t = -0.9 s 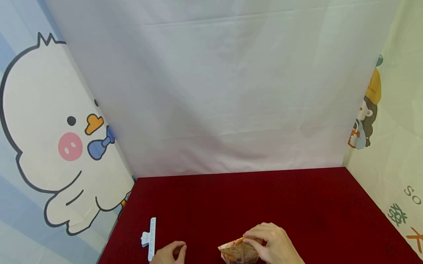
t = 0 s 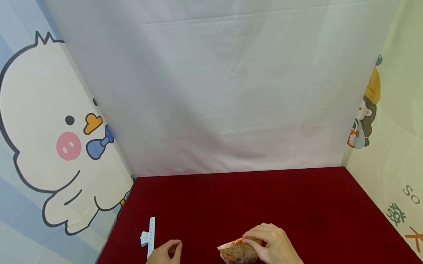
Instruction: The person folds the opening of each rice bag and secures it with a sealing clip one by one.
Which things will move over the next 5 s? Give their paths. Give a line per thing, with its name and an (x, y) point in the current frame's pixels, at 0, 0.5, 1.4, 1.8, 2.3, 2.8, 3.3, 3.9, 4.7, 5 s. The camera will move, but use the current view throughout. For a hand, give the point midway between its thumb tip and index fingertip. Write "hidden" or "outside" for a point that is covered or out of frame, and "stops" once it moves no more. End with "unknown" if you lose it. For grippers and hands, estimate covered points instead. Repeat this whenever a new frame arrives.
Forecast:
left hand: (181, 237) (177, 236) (172, 233) (169, 233) (163, 233) (157, 234) (152, 233) (148, 229) (149, 234) (150, 232)

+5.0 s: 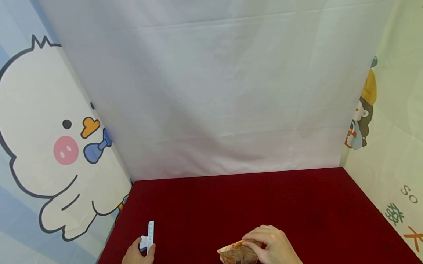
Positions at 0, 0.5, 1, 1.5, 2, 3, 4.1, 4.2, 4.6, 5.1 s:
light blue sealing clip: (149, 241) (151, 241) (152, 241) (152, 241) (152, 240) (155, 237) (165, 237) stops
left hand: (149, 236) (145, 233) (149, 232) (147, 231) (149, 232) (154, 232) (162, 232) stops

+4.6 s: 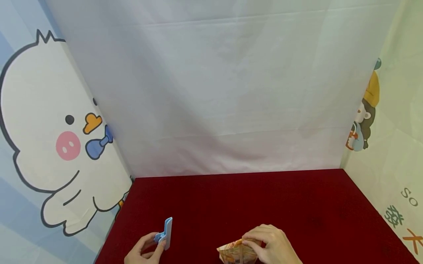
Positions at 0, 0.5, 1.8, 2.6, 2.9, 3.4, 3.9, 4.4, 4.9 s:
light blue sealing clip: (166, 234) (165, 236) (171, 236) (182, 237) (186, 238) (197, 241) (205, 243) (207, 243) (209, 242)
left hand: (164, 228) (162, 230) (168, 231) (177, 232) (182, 233) (191, 235) (199, 237) (202, 238) (204, 238)

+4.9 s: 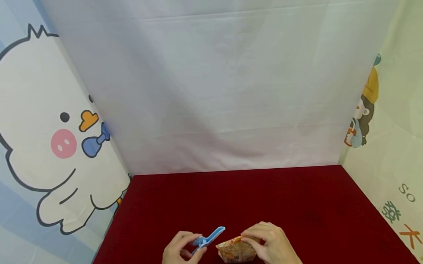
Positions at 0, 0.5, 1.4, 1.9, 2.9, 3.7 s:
light blue sealing clip: (208, 240) (213, 242) (214, 244) (216, 243) (219, 243) (220, 243)
left hand: (203, 235) (207, 237) (209, 238) (210, 237) (214, 237) (216, 237)

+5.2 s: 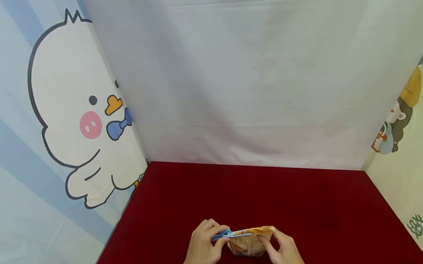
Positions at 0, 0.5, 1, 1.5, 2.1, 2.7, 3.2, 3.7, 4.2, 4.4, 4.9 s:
light blue sealing clip: (231, 235) (232, 235) (232, 234) (232, 234) (233, 234) (237, 233) (239, 232) (242, 232) (247, 232) stops
left hand: (226, 228) (228, 227) (228, 228) (229, 228) (229, 228) (232, 227) (234, 225) (236, 225) (242, 225) stops

